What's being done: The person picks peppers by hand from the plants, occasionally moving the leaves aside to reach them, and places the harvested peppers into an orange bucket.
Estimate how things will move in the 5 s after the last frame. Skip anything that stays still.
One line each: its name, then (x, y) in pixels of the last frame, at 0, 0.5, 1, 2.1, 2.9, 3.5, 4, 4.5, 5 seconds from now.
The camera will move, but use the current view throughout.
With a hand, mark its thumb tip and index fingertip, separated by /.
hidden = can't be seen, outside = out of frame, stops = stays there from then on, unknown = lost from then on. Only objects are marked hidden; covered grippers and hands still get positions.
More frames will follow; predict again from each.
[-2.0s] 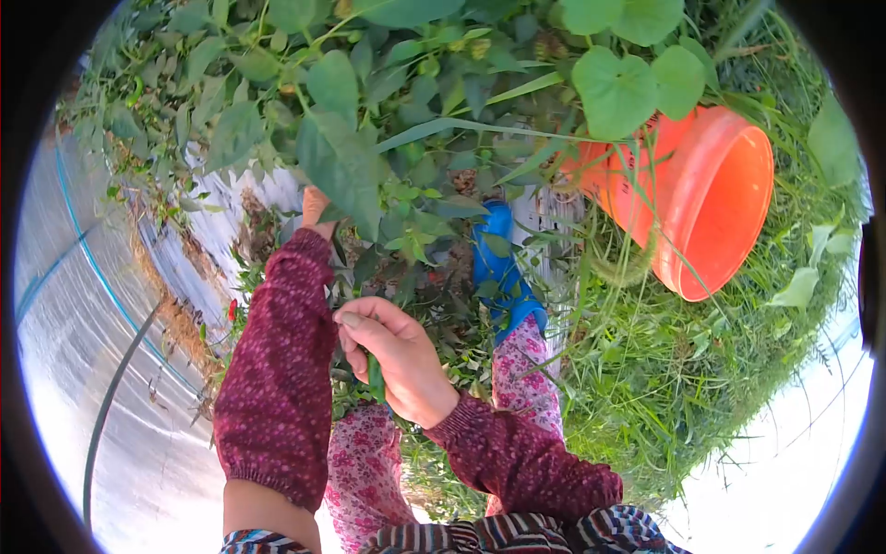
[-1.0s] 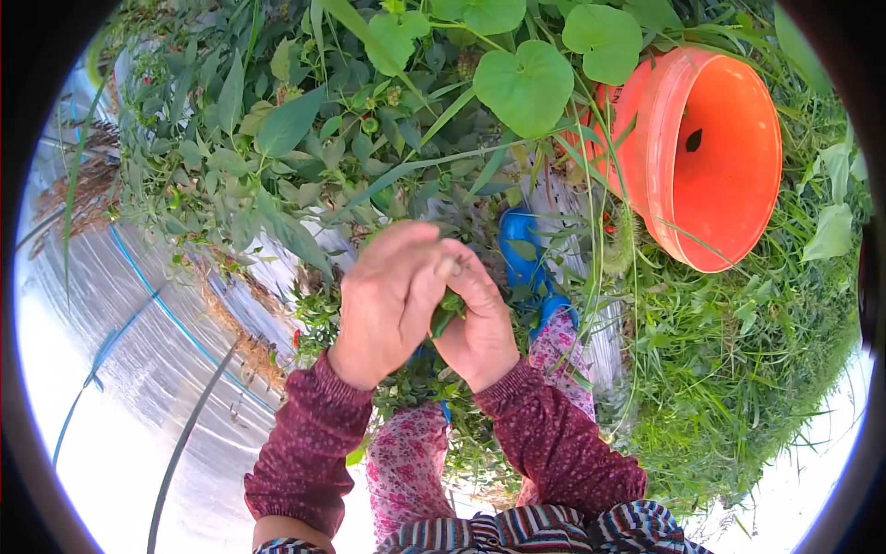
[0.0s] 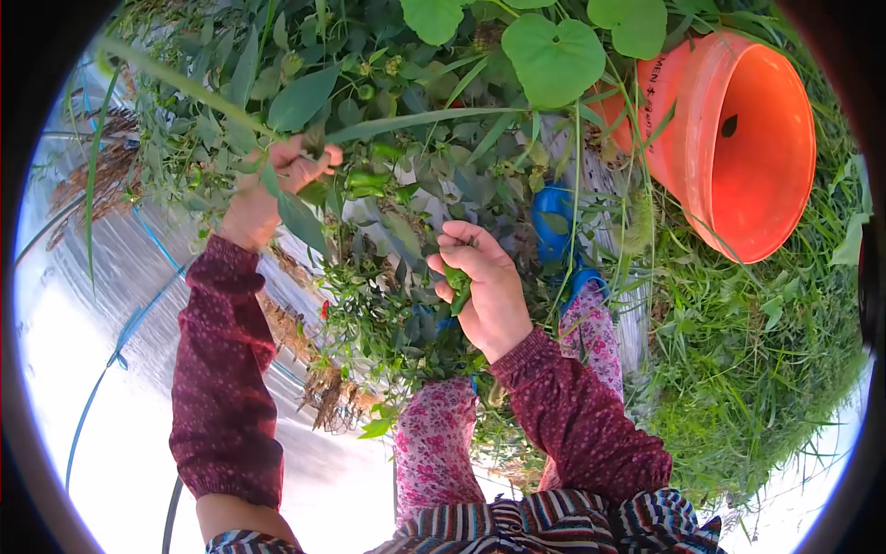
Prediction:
handful of green peppers: (458, 288) (435, 276) (415, 266) (443, 190) hidden hidden hidden hidden hidden
left hand: (320, 158)/(331, 150) (312, 122)/(322, 124) (332, 133)/(340, 128) (311, 148)/(346, 134) (374, 163)/(378, 163) (429, 282)/(459, 233) (459, 298)/(466, 283) (633, 330)/(663, 265) (505, 275)/(476, 281)
right hand: (450, 249)/(449, 230) (399, 200)/(409, 173) (390, 245)/(399, 260) (405, 180)/(407, 159) (396, 211)/(406, 205) (449, 305)/(452, 295) (549, 472)/(525, 454) (596, 375)/(577, 344) (666, 358)/(647, 337)

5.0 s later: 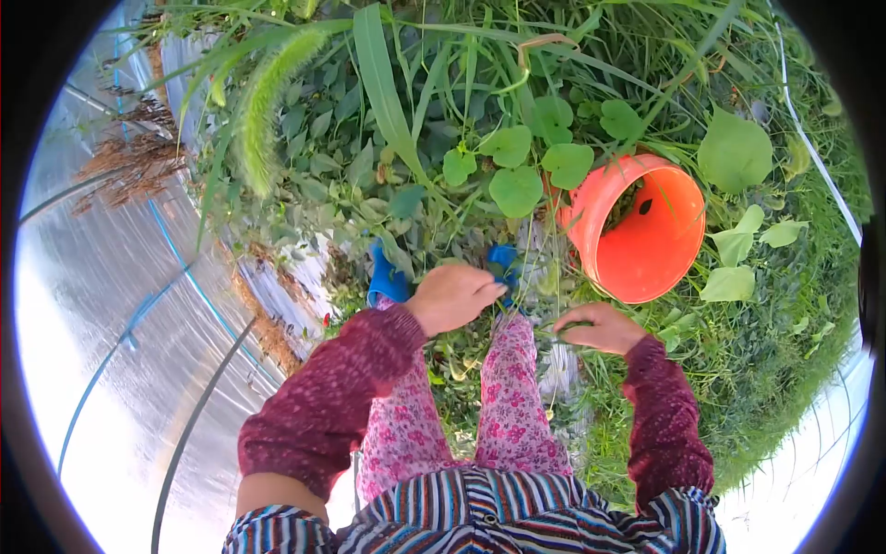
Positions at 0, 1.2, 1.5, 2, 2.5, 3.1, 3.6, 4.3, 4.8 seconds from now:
left hand: (497, 293)/(481, 297) (413, 282)/(434, 252) (437, 263)/(436, 253) (418, 241)/(424, 238) (411, 254)/(405, 253) (346, 252)/(342, 239) (344, 247)/(338, 238) (316, 207)/(313, 202) (349, 225)/(350, 217)
right hand: (569, 337)/(560, 329) (474, 252)/(473, 236) (483, 265)/(482, 252) (484, 265)/(484, 254) (485, 265)/(483, 254) (494, 250)/(496, 240) (501, 253)/(502, 241) (507, 245)/(510, 233) (487, 272)/(488, 257)

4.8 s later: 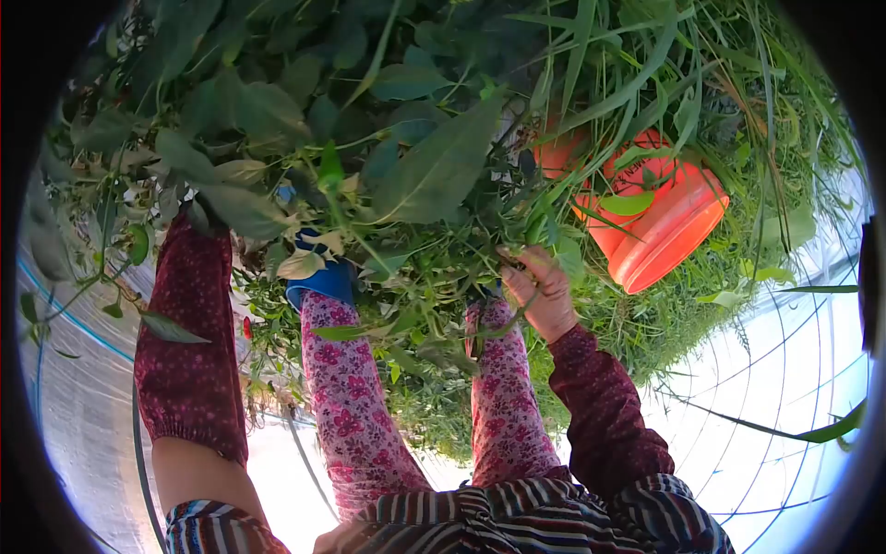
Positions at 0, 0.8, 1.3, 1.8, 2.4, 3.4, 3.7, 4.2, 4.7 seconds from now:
left hand: (234, 163)/(235, 149) (488, 293)/(492, 275) (390, 241)/(390, 229) (354, 248)/(381, 218) (414, 259)/(431, 237) (639, 158)/(662, 135) (421, 113)/(443, 25) outside unknown
right hand: (505, 275)/(508, 251) (455, 300)/(452, 281) (431, 325)/(424, 301) (465, 266)/(462, 235) (491, 223)/(488, 202) (621, 199)/(608, 168) (603, 230)/(599, 193) (696, 168)/(687, 120) (556, 216)/(544, 181)

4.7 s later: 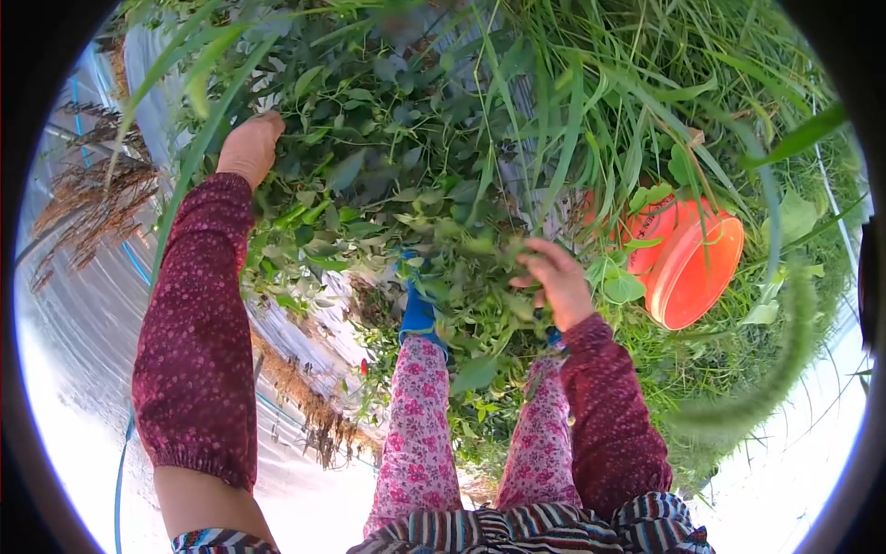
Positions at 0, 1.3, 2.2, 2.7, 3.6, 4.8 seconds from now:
handful of green peppers: hidden hidden hidden (512, 154) hidden (452, 137)
left hand: (265, 137)/(275, 126) (263, 130)/(277, 115) (425, 138)/(459, 107) (422, 85)/(435, 70) (389, 68)/(390, 75) (234, 61)/(242, 60)
right hand: (530, 265)/(524, 244) (423, 192)/(443, 173) (480, 132)/(468, 134) (520, 119)/(499, 135) (372, 118)/(387, 121) (451, 107)/(442, 110)

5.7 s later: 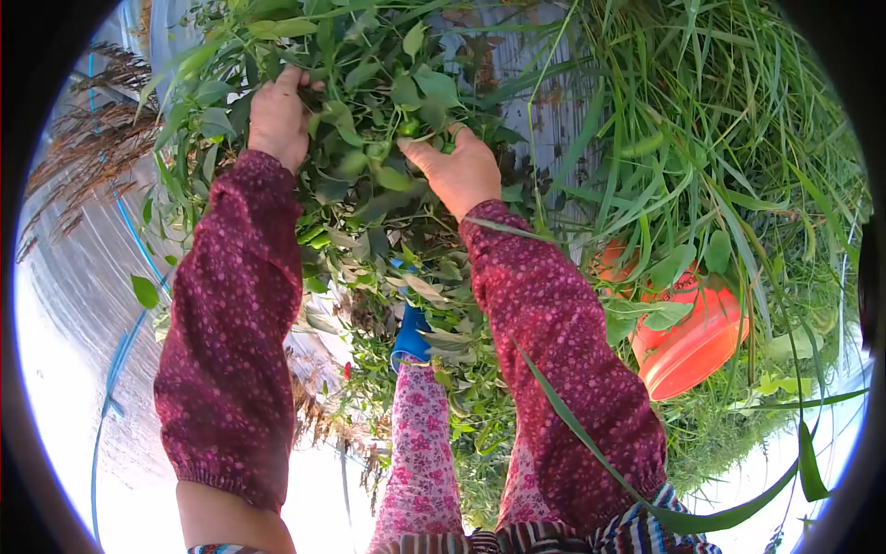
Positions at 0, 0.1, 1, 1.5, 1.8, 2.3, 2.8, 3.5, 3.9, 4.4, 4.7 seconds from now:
handful of green peppers: (456, 183) (447, 181) (467, 193) (469, 210) (471, 212) hidden hidden hidden hidden hidden hidden
small red pepper: hidden hidden (443, 175) (447, 197) (452, 199) hidden hidden hidden hidden hidden hidden
left hand: (292, 70)/(300, 74) (302, 71)/(311, 75) (357, 145)/(344, 133) (431, 161)/(437, 144) (428, 168)/(436, 148) (424, 207)/(429, 183) (391, 211)/(418, 180) (438, 228)/(448, 204) (489, 192)/(497, 167) (516, 105)/(512, 98) (488, 132)/(487, 116)
right hand: (413, 142)/(452, 131) (414, 129)/(457, 127) (451, 149)/(457, 151) (450, 171)/(455, 166) (453, 172)/(457, 173) (456, 179)/(468, 159) (430, 196)/(437, 176) (451, 228)/(455, 212) (467, 232)/(470, 226) (463, 261)/(464, 232) (461, 268)/(461, 240)

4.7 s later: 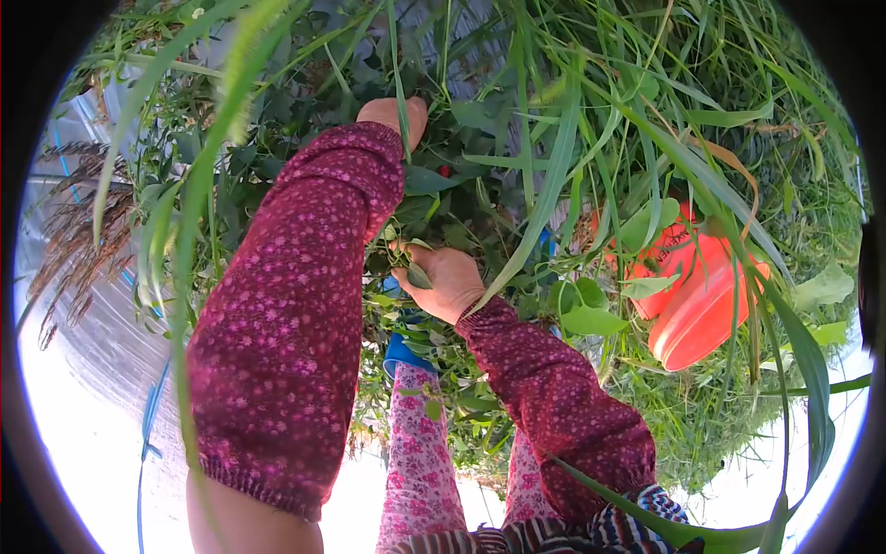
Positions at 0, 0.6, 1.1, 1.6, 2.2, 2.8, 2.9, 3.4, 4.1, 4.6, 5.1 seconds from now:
handful of green peppers: hidden hidden (436, 299) hidden hidden hidden hidden (531, 315) (492, 321) hidden hidden
small green pepper: hidden hidden (375, 178) (395, 308) (324, 286) (373, 313) (373, 303) (331, 281) (411, 293) (515, 330) hidden
left hand: (405, 129)/(403, 112) (424, 158)/(414, 130) (385, 195)/(379, 162) (396, 311)/(398, 288) (369, 284)/(364, 283) (419, 318)/(421, 317) (409, 302)/(409, 302) (331, 234)/(345, 235) (460, 285)/(455, 283) (564, 299)/(563, 281) (740, 403)/(745, 366)
right hand: (399, 274)/(397, 245) (424, 270)/(422, 249) (428, 272)/(430, 256) (406, 289)/(402, 258) (426, 287)/(455, 214) (430, 347)/(429, 302) (427, 351)/(422, 317) (495, 312)/(488, 278) (445, 335)/(453, 321) (529, 286)/(517, 273) (735, 360)/(726, 346)

